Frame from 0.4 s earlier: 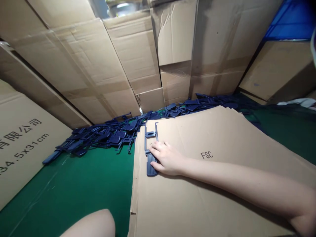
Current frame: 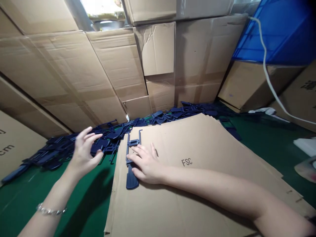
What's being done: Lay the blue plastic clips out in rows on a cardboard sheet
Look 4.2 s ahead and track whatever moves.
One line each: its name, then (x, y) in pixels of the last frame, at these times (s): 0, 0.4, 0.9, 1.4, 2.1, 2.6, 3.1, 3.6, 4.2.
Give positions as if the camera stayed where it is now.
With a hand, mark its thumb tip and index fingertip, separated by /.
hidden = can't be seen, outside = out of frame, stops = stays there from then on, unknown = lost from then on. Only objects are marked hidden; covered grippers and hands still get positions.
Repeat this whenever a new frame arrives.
blue plastic clip: hidden hidden hidden hidden (89, 141) (91, 126) (138, 127) (100, 132) (94, 149)
right hand: (133, 171)/(127, 159) (135, 171)/(128, 160) (135, 171)/(130, 161) (136, 169)/(130, 162) (136, 168)/(130, 164) (139, 162)/(132, 160) (156, 126)/(149, 144) (149, 141)/(148, 144) (152, 140)/(157, 147)

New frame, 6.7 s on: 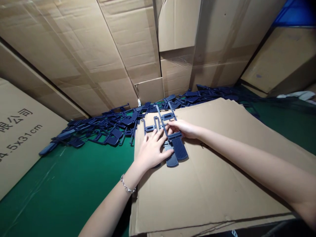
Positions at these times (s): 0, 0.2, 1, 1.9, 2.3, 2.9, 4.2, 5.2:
blue plastic clip: (173, 134) (185, 133) (183, 134) (182, 137) stops
blue plastic clip: hidden hidden hidden hidden hidden hidden (182, 137) (214, 134)
blue plastic clip: hidden hidden hidden hidden hidden hidden (158, 147) (145, 162)
left hand: (173, 151)/(170, 133) (172, 151)/(169, 136) (172, 150)/(167, 134) (152, 138)/(150, 121) (106, 141)/(120, 131) (111, 134)/(117, 129) (181, 171)/(190, 171) (172, 196)/(184, 197)
right hand: (168, 124)/(165, 130) (179, 122)/(177, 124) (177, 147)/(174, 133) (204, 108)/(202, 113) (196, 112)/(199, 119) (195, 112)/(198, 118) (171, 130)/(167, 124) (203, 136)/(202, 121)

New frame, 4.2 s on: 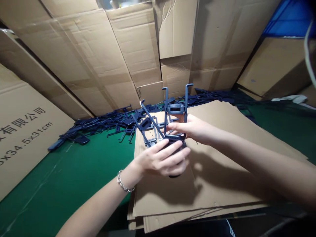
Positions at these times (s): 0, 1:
blue plastic clip: (176, 130) (209, 132)
blue plastic clip: (156, 140) (144, 152)
left hand: (176, 161)/(183, 159) (167, 181)/(176, 179)
right hand: (166, 124)/(164, 119) (199, 133)/(198, 120)

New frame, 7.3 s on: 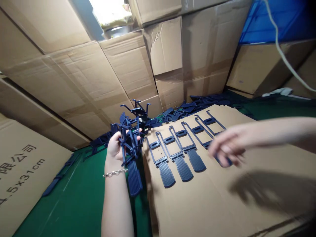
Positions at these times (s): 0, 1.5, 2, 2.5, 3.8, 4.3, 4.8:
blue plastic clip: hidden (166, 118) (168, 101) (252, 128) (235, 131) stops
bunch of blue plastic clips: (131, 142) (138, 145) (143, 145) (133, 139) (154, 142) (103, 145) (103, 144)
blue plastic clip: hidden hidden hidden hidden (174, 160) (203, 127) (177, 195)
left hand: (126, 134)/(132, 132) (140, 135)/(146, 129) (143, 138)/(147, 122) (125, 129)/(129, 119) (150, 130)/(153, 127) (93, 135)/(95, 123) (93, 135)/(97, 124)
right hand: (220, 154)/(211, 155) (164, 105)/(163, 108) (173, 94)/(169, 97) (249, 125)/(246, 121) (173, 151)/(171, 151) (218, 132)/(215, 137) outside

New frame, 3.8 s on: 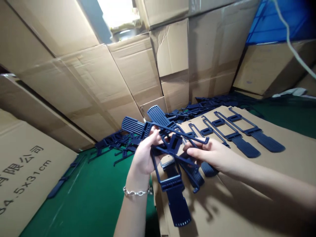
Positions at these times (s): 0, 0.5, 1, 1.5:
bunch of blue plastic clips: (163, 142) (109, 144) (110, 143) (122, 144)
blue plastic clip: (185, 161) (216, 126) (188, 199) (182, 203)
left hand: (158, 129)/(161, 126) (100, 133)/(102, 121) (100, 133)/(103, 122) (113, 130)/(116, 119)
right hand: (185, 151)/(181, 151) (234, 130)/(231, 136) outside outside/(181, 236)

